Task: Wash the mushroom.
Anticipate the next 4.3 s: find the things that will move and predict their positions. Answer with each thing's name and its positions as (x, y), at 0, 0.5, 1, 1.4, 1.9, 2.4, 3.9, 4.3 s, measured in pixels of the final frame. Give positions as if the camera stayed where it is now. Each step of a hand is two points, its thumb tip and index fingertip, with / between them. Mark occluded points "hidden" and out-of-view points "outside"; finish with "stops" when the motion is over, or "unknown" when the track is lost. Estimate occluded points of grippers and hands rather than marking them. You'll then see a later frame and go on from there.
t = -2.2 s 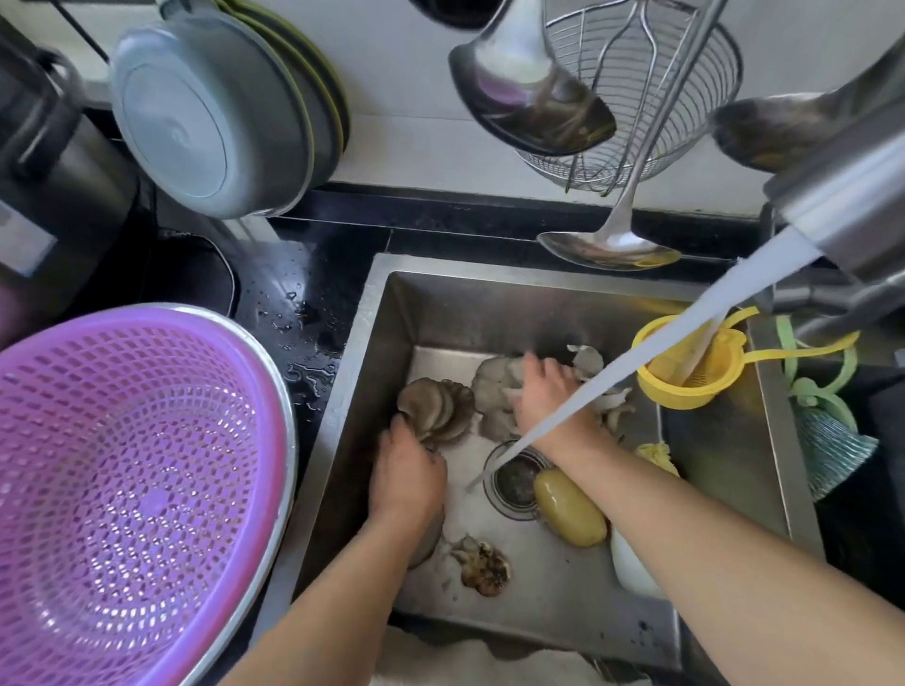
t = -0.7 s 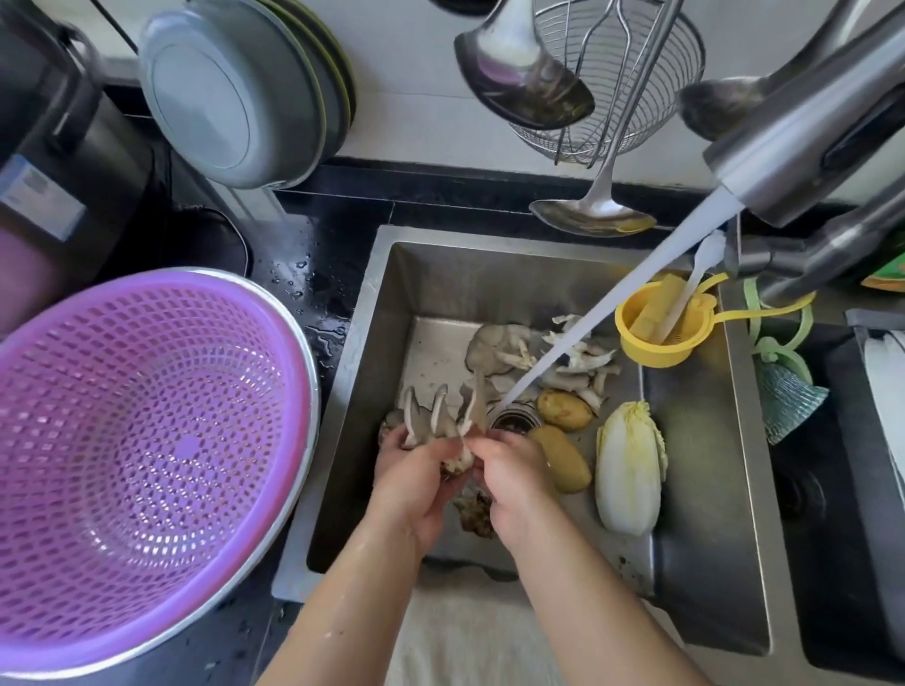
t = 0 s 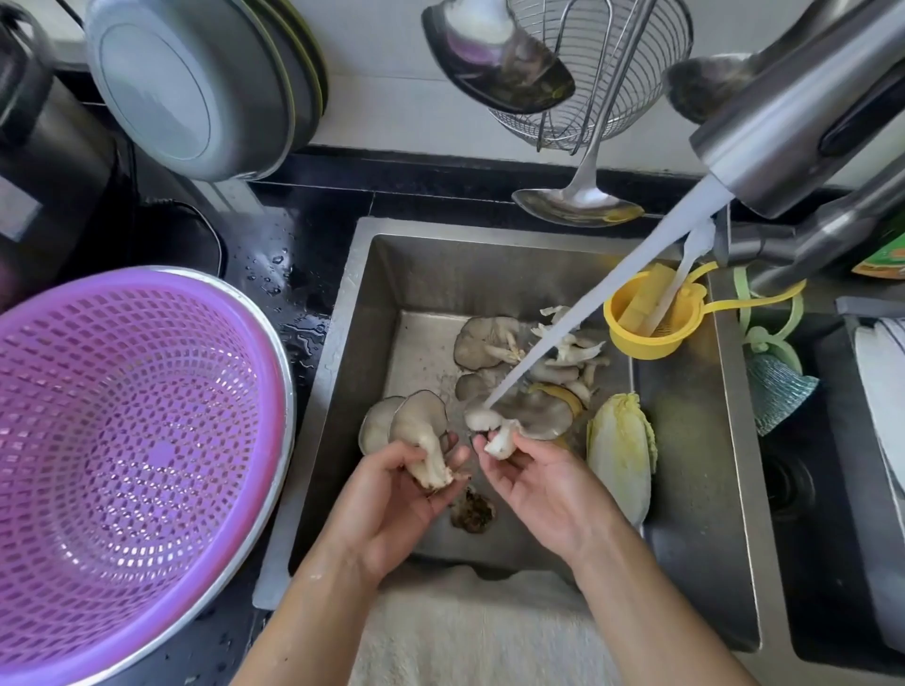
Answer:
oyster mushroom bunch: (417, 431) (450, 423) (433, 426) (430, 433) (439, 431) (428, 446) (443, 399) (408, 415)
left hand: (431, 459)/(450, 437) (464, 471)/(456, 426) (452, 448)/(475, 421) (458, 463)/(478, 443) (473, 449)/(482, 444) (474, 464)/(460, 451) (465, 442)/(458, 417) (430, 430)/(430, 423)
right hand: (501, 434)/(485, 427) (447, 444)/(448, 424) (489, 428)/(488, 408) (512, 424)/(509, 416) (508, 432)/(508, 417) (483, 444)/(488, 428) (459, 439)/(442, 434) (502, 495)/(495, 504)

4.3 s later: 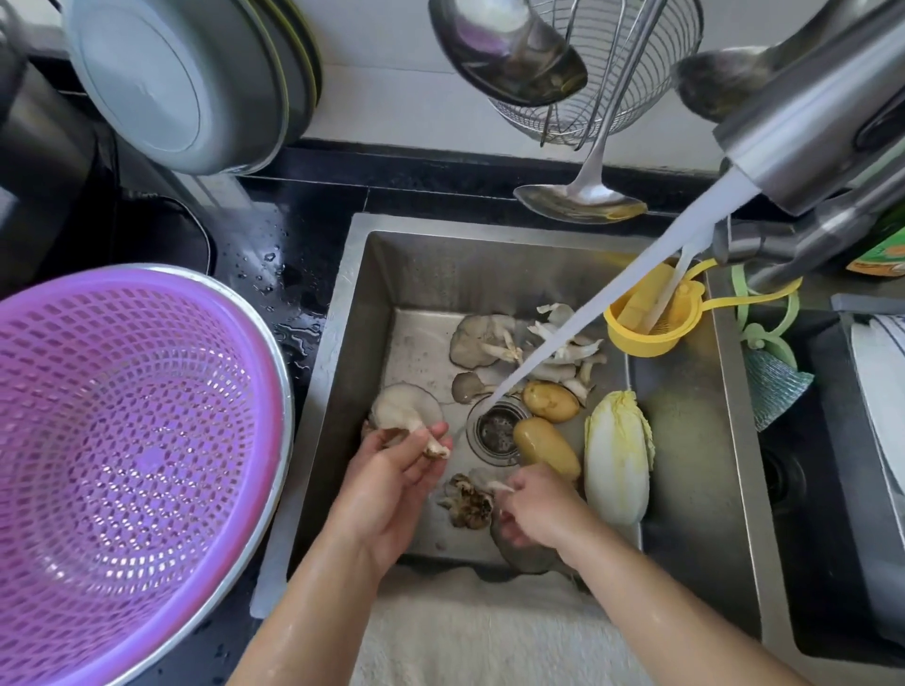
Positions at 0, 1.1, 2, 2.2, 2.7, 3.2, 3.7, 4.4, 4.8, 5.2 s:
oyster mushroom bunch: (409, 416) (452, 411) (460, 399) (442, 404) (456, 383) (456, 382) (431, 387) (417, 429) (411, 427) (460, 410)
small oyster mushroom: hidden (492, 540) (492, 540) (492, 540) (492, 540) (492, 540) (492, 540) (492, 540) (474, 545) (515, 413)
left hand: (431, 430)/(429, 424) (466, 417)/(449, 428) (466, 427)/(483, 451) (469, 401)/(501, 411) (484, 394)/(512, 400) (484, 384)/(505, 390) (451, 403)/(466, 409) (432, 467)/(444, 456) (438, 457)/(425, 466) (462, 413)/(478, 421)
right hand: (502, 495)/(495, 504) (497, 408)/(488, 403) (491, 412)/(494, 401) (470, 421)/(467, 413) (490, 405)/(490, 410) (485, 414)/(478, 394) (530, 454)/(513, 459) (523, 542)/(522, 535) (500, 530)/(505, 532) (510, 427)/(507, 445)

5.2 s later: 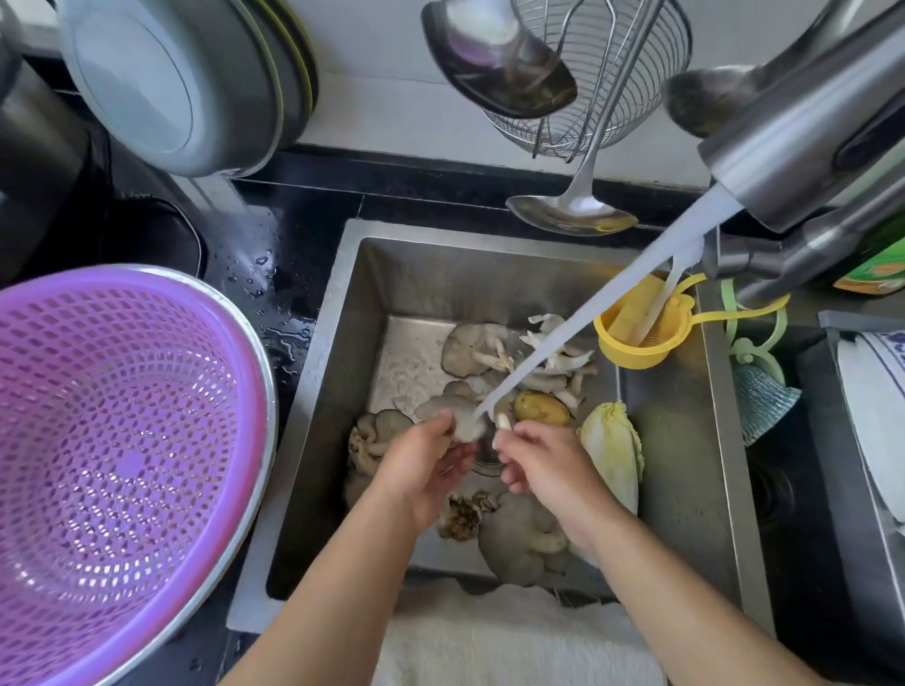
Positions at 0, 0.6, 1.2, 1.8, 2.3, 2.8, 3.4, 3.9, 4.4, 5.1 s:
oyster mushroom bunch: (450, 419) (414, 415) (415, 402) (477, 424) (448, 440) (413, 434) (465, 348) (425, 343) stops
flat gray oyster mushroom: (474, 349) (474, 349) (474, 349) (474, 349) (474, 349) (474, 349) (474, 349) (474, 349) (459, 386) (466, 394)
small oyster mushroom: (502, 423) (455, 390) (445, 412) (461, 429) (473, 442) (469, 408) hidden hidden hidden hidden
left hand: (451, 422)/(467, 430) (418, 413)/(456, 414) (425, 403)/(445, 399) (467, 402)/(499, 407) (417, 430)/(444, 428) (400, 399)/(438, 418) (457, 336)/(465, 347) (436, 422)/(448, 408) (429, 410)/(440, 418) (423, 430)/(436, 428)
right hand: (499, 437)/(495, 455) (453, 416)/(442, 424) (472, 403)/(465, 398) (495, 402)/(480, 391) (470, 420)/(451, 425) (468, 414)/(470, 399) (548, 469)/(531, 469) (497, 374)/(493, 364) (495, 391)/(495, 398) (489, 402)/(483, 395)

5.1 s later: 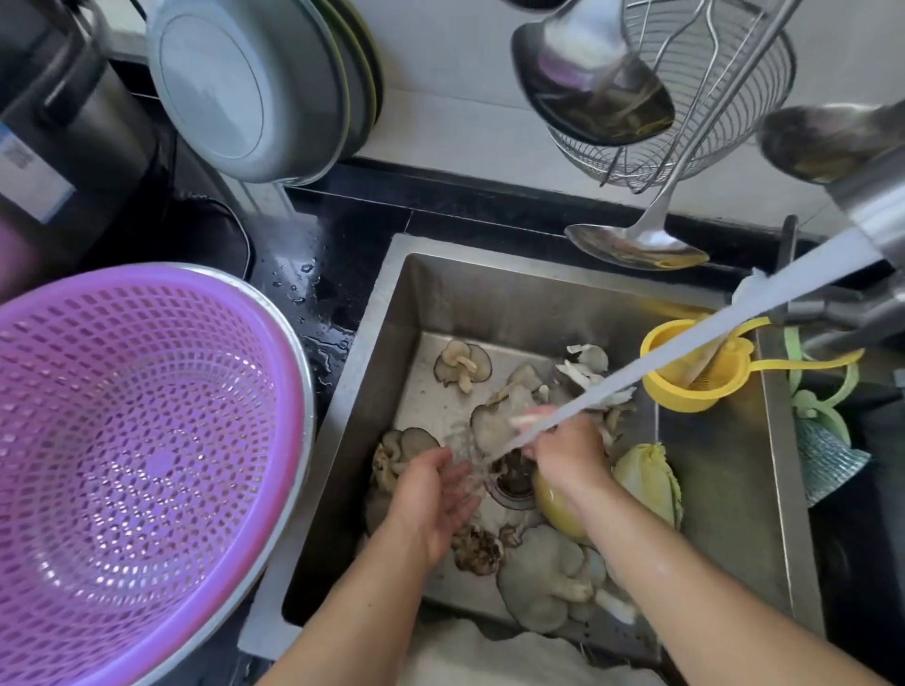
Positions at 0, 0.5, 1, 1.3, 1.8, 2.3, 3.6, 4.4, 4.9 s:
flat gray oyster mushroom: (502, 423) (509, 380) stops
large oyster mushroom: (542, 577) (543, 582) (562, 549) (522, 456) (471, 443) (468, 430) (478, 444) (458, 430) (469, 431)
left hand: (451, 455)/(464, 454) (455, 480)/(464, 478) (471, 466)/(484, 470) (476, 421)/(517, 451) (453, 442)/(477, 440) (454, 442)/(481, 442) (483, 446)/(488, 449) (470, 431)/(474, 426) (483, 435)/(488, 430)
right hand: (522, 432)/(517, 425) (583, 585)/(579, 575) (568, 536)/(597, 568) (540, 442)/(545, 478) (520, 467)/(510, 474) (509, 443)/(496, 442) (511, 465)/(493, 463) (494, 460)/(478, 450) (494, 448)/(482, 446)

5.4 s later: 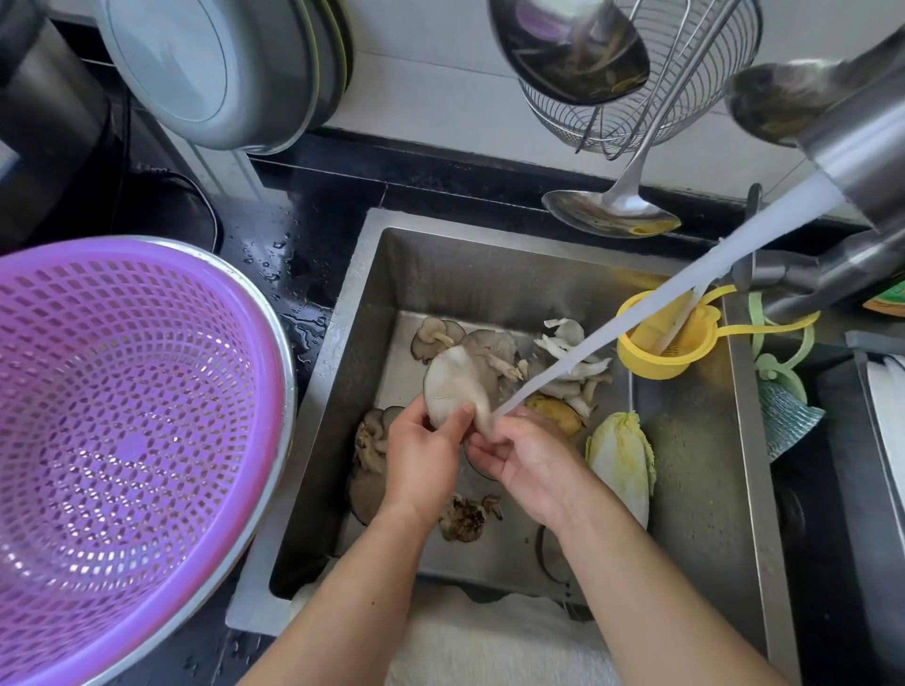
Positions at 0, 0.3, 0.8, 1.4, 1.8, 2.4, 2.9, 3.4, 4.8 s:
large oyster mushroom: (458, 389) (449, 389) (454, 389) (451, 388) (447, 384) (444, 389) (458, 404) (471, 388) (487, 353)
left hand: (467, 406)/(471, 400) (458, 403)/(462, 397) (464, 404)/(468, 397) (461, 399)/(465, 395) (453, 397)/(458, 389) (446, 404)/(450, 400) (454, 402)/(471, 402) (464, 404)/(486, 397) (480, 473)/(486, 487)
right hand: (484, 438)/(474, 417) (476, 427)/(472, 421) (478, 425)/(471, 423) (478, 421)/(464, 415) (485, 437)/(465, 406) (487, 416)/(478, 403) (498, 431)/(503, 416) (518, 423)/(510, 418) (607, 558)/(596, 549)

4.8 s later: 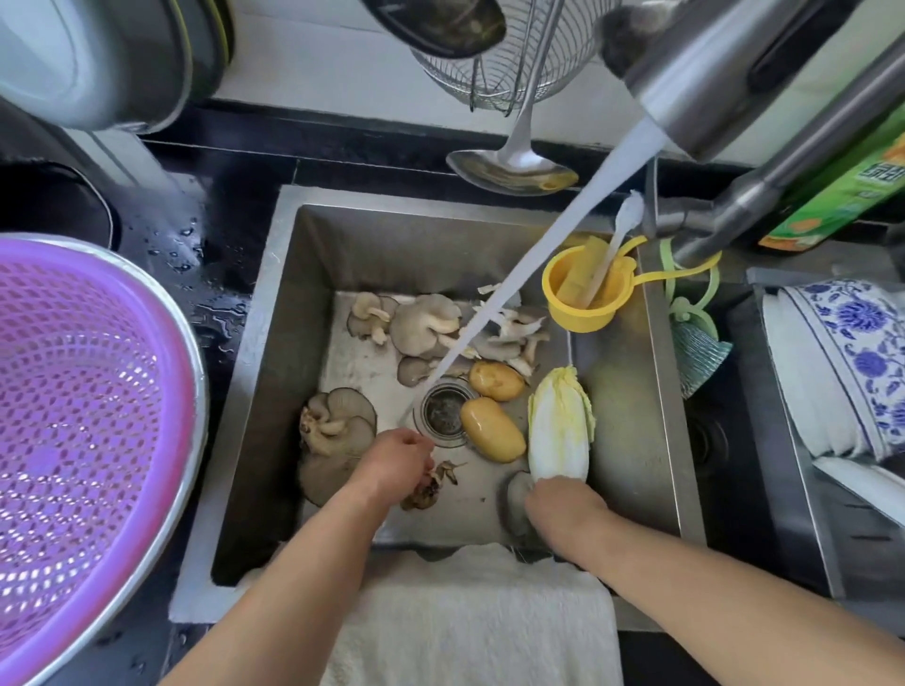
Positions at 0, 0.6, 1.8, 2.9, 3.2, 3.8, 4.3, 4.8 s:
white-stemmed oyster mushroom: (520, 506) (482, 501) (461, 510) (404, 401) (397, 397) (390, 391) (383, 382) (376, 375)
left hand: (427, 441)/(434, 454) (415, 436)/(426, 444) (397, 438)/(407, 440) (410, 396)/(397, 373) (402, 387)/(390, 370) (391, 386)/(378, 378) (406, 389)/(365, 372) (408, 382)/(433, 395)
right hand: (554, 504)/(546, 498) (531, 483)/(512, 470) (490, 481)/(481, 468) (421, 391)/(411, 386) (445, 382)/(425, 383) (424, 396)/(420, 401) (423, 402)/(420, 399) (397, 386)/(394, 394)

